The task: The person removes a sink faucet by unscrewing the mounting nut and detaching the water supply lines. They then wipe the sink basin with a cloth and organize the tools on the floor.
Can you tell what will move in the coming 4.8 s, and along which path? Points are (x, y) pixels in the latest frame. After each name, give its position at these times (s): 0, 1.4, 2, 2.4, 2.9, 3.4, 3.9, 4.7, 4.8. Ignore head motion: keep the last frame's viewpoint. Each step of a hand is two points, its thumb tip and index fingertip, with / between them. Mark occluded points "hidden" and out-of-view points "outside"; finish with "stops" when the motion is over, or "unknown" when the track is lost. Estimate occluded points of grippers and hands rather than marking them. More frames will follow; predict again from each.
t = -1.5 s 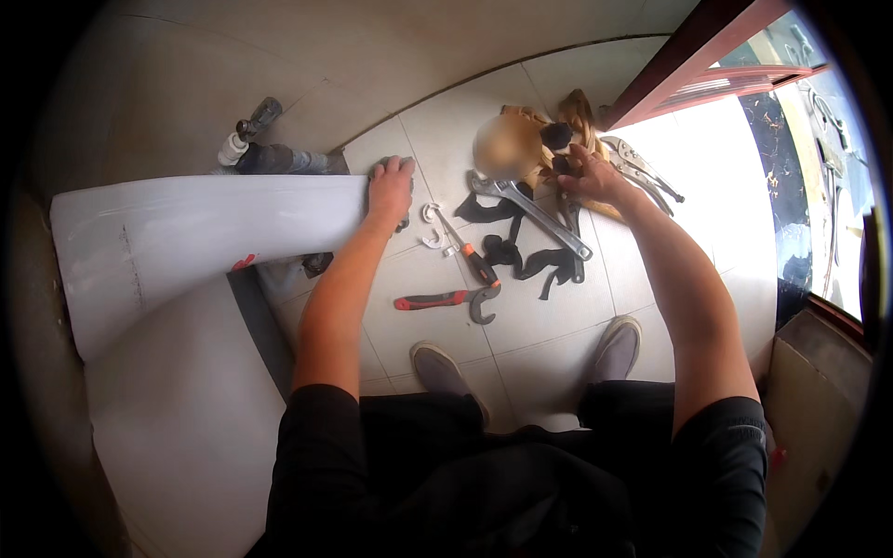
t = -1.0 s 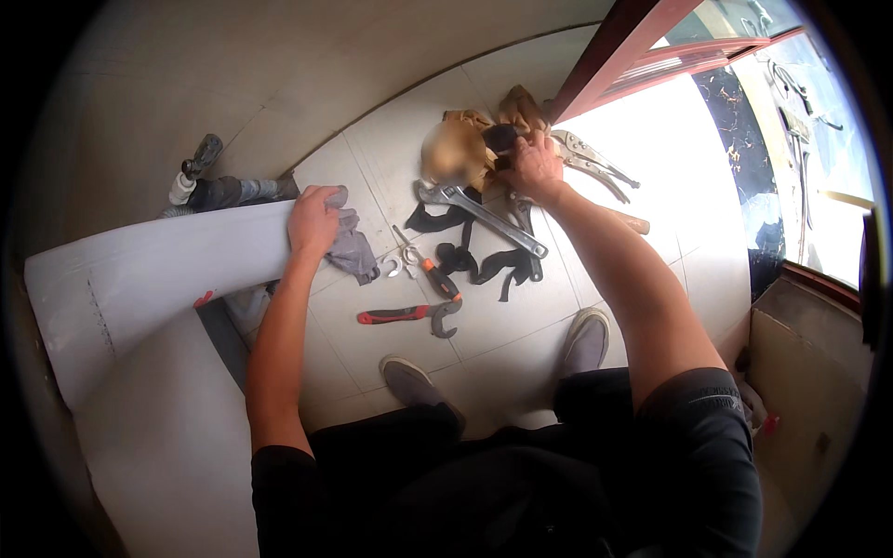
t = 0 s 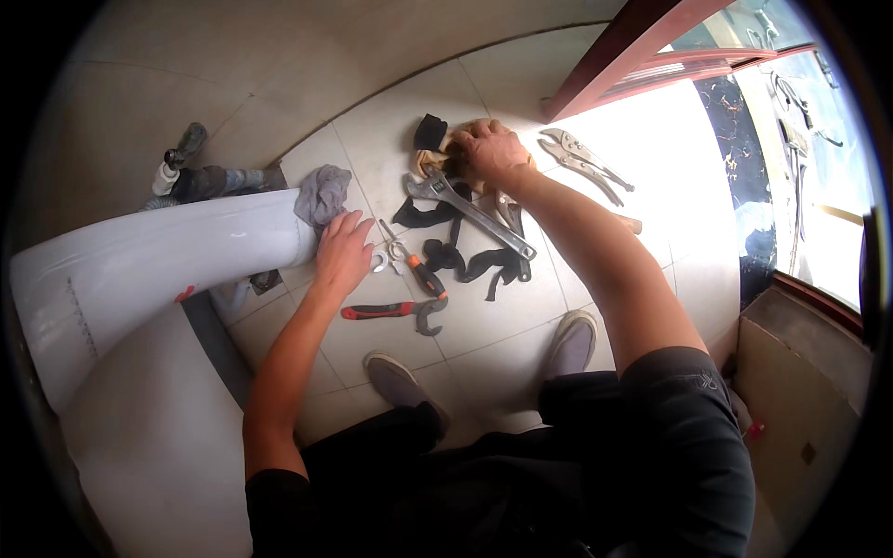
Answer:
tan cloth: (453, 156) (454, 83) (453, 113) stops
wooden-handled hammer: (625, 223) (466, 116) (454, 114) (469, 134) (400, 99) stops
large silver adjustable wrench: (472, 211) (496, 195) (400, 188) (348, 215) (394, 130) (459, 89) (430, 100) stops
locking pliers: (586, 162) (586, 162) (586, 162) (586, 162) (586, 162) (580, 157) (494, 144) (458, 83) (458, 83)
orange and black screwdriver: (417, 265) (417, 265) (417, 265) (417, 265) (417, 265) (417, 265) (417, 265) (394, 253) (423, 280)
left hand: (367, 248)/(368, 222) (491, 231)/(474, 218) (401, 225)/(394, 221) (347, 255)/(342, 245) (380, 178)/(370, 170) (424, 119)/(416, 103) (365, 254)/(361, 238) (428, 287)/(432, 282) (424, 288)/(428, 281)
right hand: (475, 162)/(468, 139) (495, 148)/(495, 103) (440, 91)/(447, 101) (448, 114)/(456, 108) (454, 129)/(462, 117) (599, 187)/(602, 157) (506, 159)/(508, 131) (530, 227)/(524, 222) (534, 219)/(529, 213)

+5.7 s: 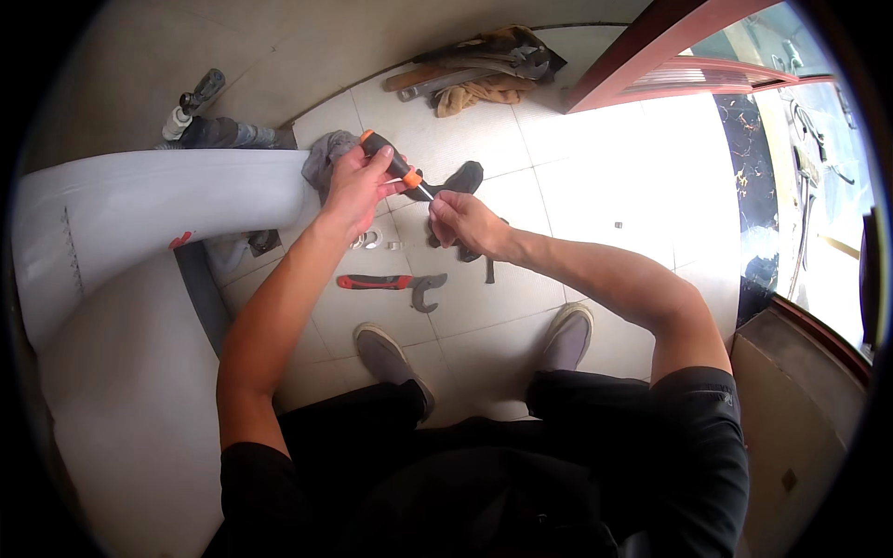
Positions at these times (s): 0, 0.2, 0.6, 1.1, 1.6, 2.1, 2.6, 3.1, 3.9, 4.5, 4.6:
orange and black screwdriver: (407, 174) (340, 154) (389, 188) (452, 59) (448, 60) (448, 60) (448, 60) (448, 60) hidden hidden hidden
black fabric strips: (460, 188) (460, 188) (460, 188) (460, 188) (452, 222) (466, 234) (499, 180) (487, 37) (514, 50) stops
gray cloth: (326, 159) (326, 159) (326, 159) (326, 159) (326, 159) (326, 159) (326, 159) (332, 172) (318, 117) (347, 182) (391, 179)
left hand: (384, 146)/(390, 149) (320, 131)/(327, 137) (363, 165)/(365, 170) (351, 253)/(339, 233) (372, 252)/(375, 240) (392, 261)/(391, 240) (384, 261)/(393, 246) (351, 199)/(345, 168) (305, 163)/(294, 131) (403, 292)/(402, 264) (405, 287)/(404, 267)
right hand: (433, 205)/(432, 224) (471, 246)/(480, 262) (439, 199)/(429, 190) (501, 83)/(484, 63) (481, 233)/(448, 190) (483, 245)/(467, 228) (513, 192)/(505, 186) (498, 55)/(490, 26) (336, 137)/(331, 100) (397, 198)/(381, 169) (438, 197)/(427, 167)

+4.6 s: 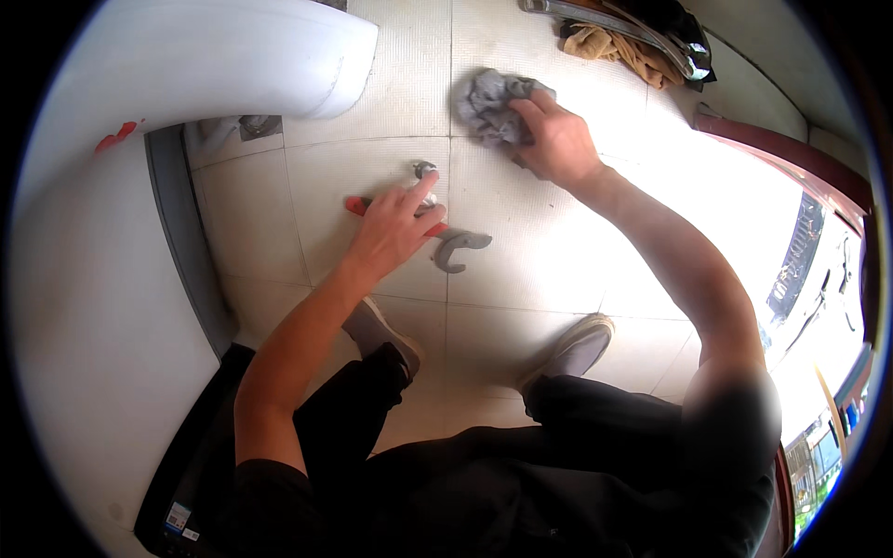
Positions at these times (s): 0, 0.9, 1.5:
gray cloth: (495, 107) (578, 113) (819, 296)
left hand: (429, 230)/(439, 209) (510, 109)/(492, 19) (681, 148)/(699, 111)
right hand: (513, 139)/(515, 98) (582, 55)/(551, 52) (802, 240)/(813, 187)

